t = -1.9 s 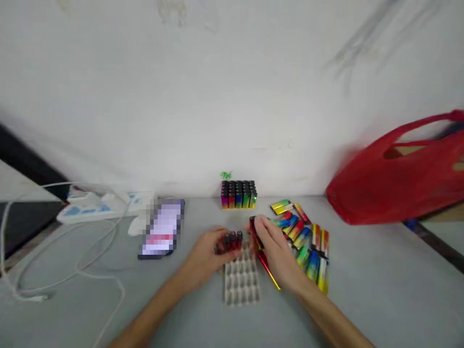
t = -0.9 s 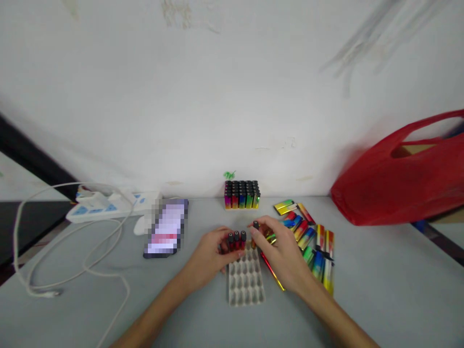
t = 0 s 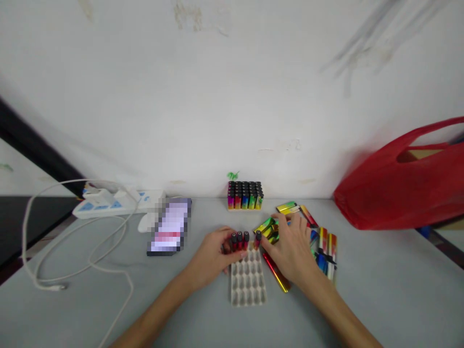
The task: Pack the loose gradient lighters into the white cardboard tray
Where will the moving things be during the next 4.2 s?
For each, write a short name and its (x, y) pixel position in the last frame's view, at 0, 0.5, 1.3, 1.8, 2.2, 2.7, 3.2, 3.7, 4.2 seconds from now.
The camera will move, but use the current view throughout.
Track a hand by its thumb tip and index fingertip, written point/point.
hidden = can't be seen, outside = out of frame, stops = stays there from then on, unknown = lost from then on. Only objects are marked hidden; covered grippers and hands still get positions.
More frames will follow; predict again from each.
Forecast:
red-gold gradient lighter: hidden hidden hidden (292, 267) (292, 267) (299, 268) (285, 261) (276, 219) (286, 213)
right hand: (264, 232)/(272, 219) (264, 235)/(271, 217) (268, 246)/(271, 247) (289, 252)/(281, 247) (287, 245)/(286, 241) (299, 277)/(293, 264) (294, 269)/(292, 259) (278, 228)/(281, 223) (283, 207)/(281, 212)

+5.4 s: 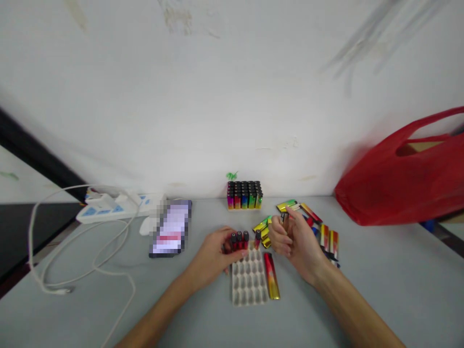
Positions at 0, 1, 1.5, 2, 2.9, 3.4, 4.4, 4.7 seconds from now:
red-gold gradient lighter: (257, 240) (257, 240) (257, 240) (257, 240) (257, 240) (257, 240) (251, 239) (244, 240)
red-gold gradient lighter: (285, 223) (275, 225) (269, 227) (249, 239) (248, 240) (250, 241) (246, 242) (239, 246)
red-gold gradient lighter: (271, 276) (271, 276) (271, 276) (271, 276) (271, 276) (271, 276) (275, 274) (279, 270)
left hand: (250, 252)/(242, 249) (250, 253)/(241, 249) (249, 253)/(241, 248) (250, 253)/(242, 248) (250, 253)/(243, 248) (249, 254)/(244, 251) (243, 257)/(248, 243) (247, 269)/(249, 228)
right hand: (281, 205)/(286, 234) (273, 211)/(270, 231) (265, 222)/(263, 215) (248, 236)/(246, 229) (249, 235)/(244, 232) (245, 243)/(242, 235) (273, 222)/(268, 221) (268, 215)/(266, 219)

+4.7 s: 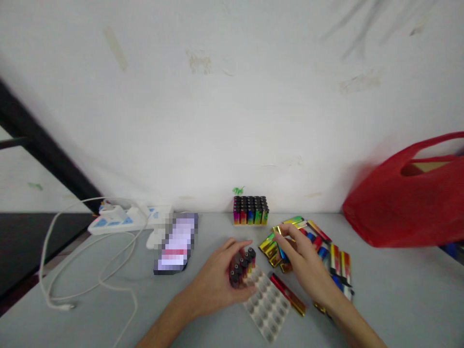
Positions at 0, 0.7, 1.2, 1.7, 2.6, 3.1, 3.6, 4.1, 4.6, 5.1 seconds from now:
white cardboard tray: (265, 303) (258, 288) (258, 290) stops
red-gold gradient lighter: (251, 258) (241, 257) stops
blue-gold gradient lighter: (285, 235) (276, 232) (271, 247) (279, 253) (282, 247) (280, 254) (262, 259) (252, 262) (250, 266) (250, 265)
red-gold gradient lighter: (288, 294) (292, 280) stops
left hand: (253, 291)/(256, 245) (256, 319)/(255, 248) (247, 320)/(251, 258) (248, 320)/(249, 268) (248, 320)/(249, 270) (247, 322)/(249, 269) (248, 322)/(248, 269) (248, 321)/(245, 269) (249, 322)/(246, 271) (250, 320)/(246, 273)
right hand: (275, 232)/(274, 236) (280, 231)/(276, 222) (266, 244)/(263, 245) (276, 233)/(281, 265) (282, 229)/(280, 260) (275, 237)/(279, 267) (261, 249)/(256, 261) (252, 261)/(244, 259) (259, 257)/(252, 251) (264, 255)/(256, 252)

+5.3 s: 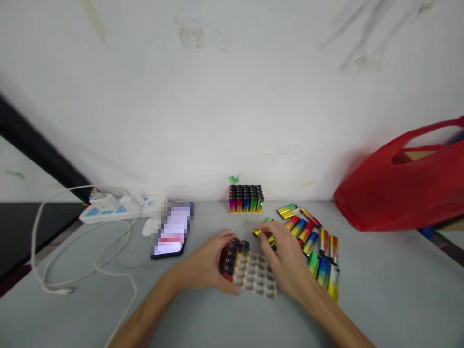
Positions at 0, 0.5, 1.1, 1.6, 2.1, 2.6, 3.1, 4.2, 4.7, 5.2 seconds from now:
white cardboard tray: (253, 274) (253, 273) (253, 273) (253, 273) (253, 274) (257, 287) (255, 283) (253, 283) (254, 285) (252, 274)
blue-gold gradient lighter: (244, 250) (244, 250) (244, 250) (244, 249) (244, 249) (252, 257) (249, 256) (245, 256) (247, 258) (244, 249)
blue-gold gradient lighter: (299, 227) (298, 227) (295, 223) (276, 228) (260, 236) (272, 238) (270, 243) (277, 237) (267, 242) (277, 234)
right hand: (263, 235)/(255, 233) (290, 228)/(303, 225) (288, 223)/(295, 216) (273, 218)/(268, 210) (257, 228)/(246, 233) (266, 219)/(269, 249) (262, 224)/(265, 244) (272, 219)/(280, 249) (264, 229)/(260, 247) (276, 221)/(276, 240)

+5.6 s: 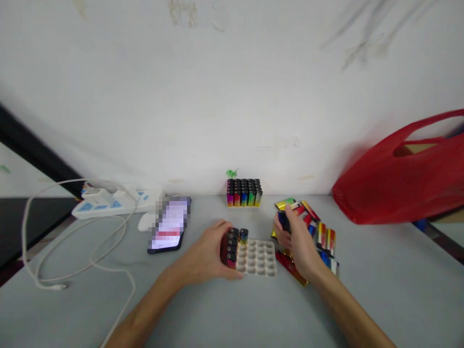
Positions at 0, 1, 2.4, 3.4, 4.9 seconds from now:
blue-gold gradient lighter: (283, 221) (265, 235) (245, 243) stops
green-gold gradient lighter: (286, 203) (286, 203) (284, 204) (264, 229) (274, 226)
right hand: (282, 203)/(281, 232) (263, 220)/(260, 233) (284, 215)/(286, 205) (257, 233)/(256, 230) (271, 218)/(282, 244)

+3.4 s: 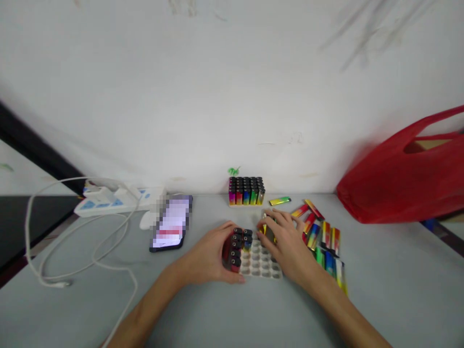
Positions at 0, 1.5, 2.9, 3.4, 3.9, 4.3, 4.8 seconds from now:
green-gold gradient lighter: (267, 227) (278, 225) hidden (271, 233) (269, 228) (254, 244) (249, 248)
right hand: (260, 231)/(259, 229) (275, 216)/(286, 243) unknown

